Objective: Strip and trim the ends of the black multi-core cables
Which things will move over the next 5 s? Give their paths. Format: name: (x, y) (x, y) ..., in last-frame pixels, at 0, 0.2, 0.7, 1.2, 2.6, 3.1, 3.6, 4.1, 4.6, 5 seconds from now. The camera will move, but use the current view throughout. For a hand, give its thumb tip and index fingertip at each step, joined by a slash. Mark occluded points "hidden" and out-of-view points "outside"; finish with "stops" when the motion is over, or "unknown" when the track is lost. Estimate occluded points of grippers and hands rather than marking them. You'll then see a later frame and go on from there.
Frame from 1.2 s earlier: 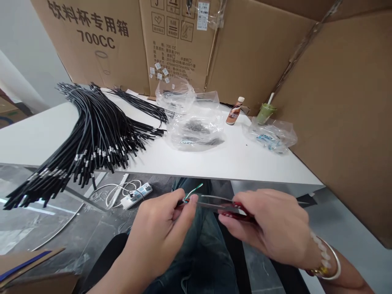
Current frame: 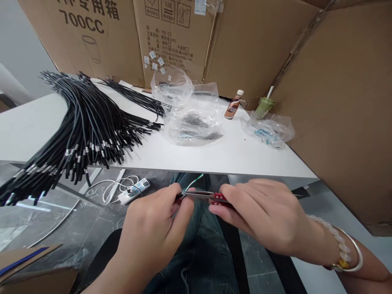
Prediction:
red-handled thread snips: (212, 198) (224, 186) (227, 161) (218, 195) (215, 193) (213, 194) (217, 191) (212, 191) (210, 192) (223, 157)
left hand: (184, 195)/(177, 220) (186, 188)/(173, 215) (189, 189)/(167, 219) (190, 193)/(179, 220) (190, 193)/(179, 218) (190, 194)/(177, 219) (187, 191)/(177, 217) (184, 193)/(175, 217) (188, 195)/(177, 220) (195, 192)/(178, 220)
right hand: (213, 206)/(226, 205) (224, 188)/(230, 193) (229, 165)/(225, 179) (214, 207)/(231, 203) (213, 199)/(228, 203) (214, 197)/(230, 205) (213, 201)/(227, 203) (209, 200)/(222, 201) (208, 200)/(223, 204) (212, 166)/(224, 178)

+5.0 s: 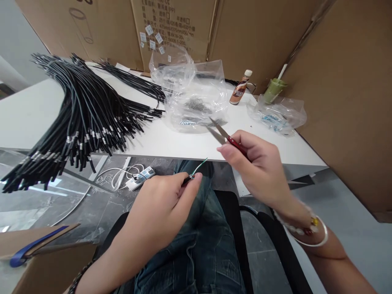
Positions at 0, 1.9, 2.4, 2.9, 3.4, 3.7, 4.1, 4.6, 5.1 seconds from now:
red-handled thread snips: (228, 140) (228, 178) (223, 193) (216, 187) (217, 140) (218, 139) (221, 145) (216, 145) (214, 146)
black multi-core cable: (186, 180) (186, 190) (186, 204) (181, 173) (191, 175) (191, 175) (194, 180) stops
right hand: (216, 150)/(228, 163) (202, 188)/(219, 198) (193, 217)/(213, 214) (183, 196)/(190, 165) (194, 150)/(200, 161) (192, 154)/(197, 166) (200, 160)/(209, 171) (189, 181)/(207, 173) (191, 172)/(203, 175)

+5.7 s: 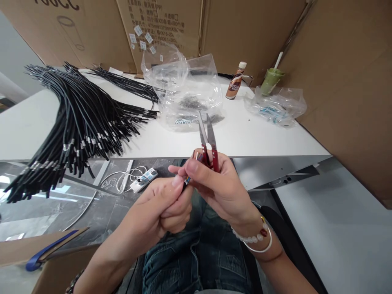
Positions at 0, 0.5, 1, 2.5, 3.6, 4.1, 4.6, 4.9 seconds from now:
red-handled thread snips: (209, 145) (199, 145) (197, 146) (224, 145) (226, 151) (221, 142) (235, 138) (231, 157)
black multi-core cable: (184, 185) (185, 182) (186, 182) (194, 166) (188, 178) (190, 175) (190, 177) (194, 190)
left hand: (186, 175)/(163, 216) (186, 175)/(166, 213) (184, 173)/(167, 212) (196, 165)/(184, 196) (193, 171)/(177, 201) (193, 167)/(180, 196) (193, 174)/(177, 208) (195, 178)/(176, 217)
right hand: (178, 173)/(187, 172) (180, 158)/(194, 176) (173, 166)/(190, 172) (202, 151)/(193, 156) (199, 152)/(194, 165) (202, 142)/(197, 160) (227, 134)/(203, 148) (202, 164)/(195, 177)

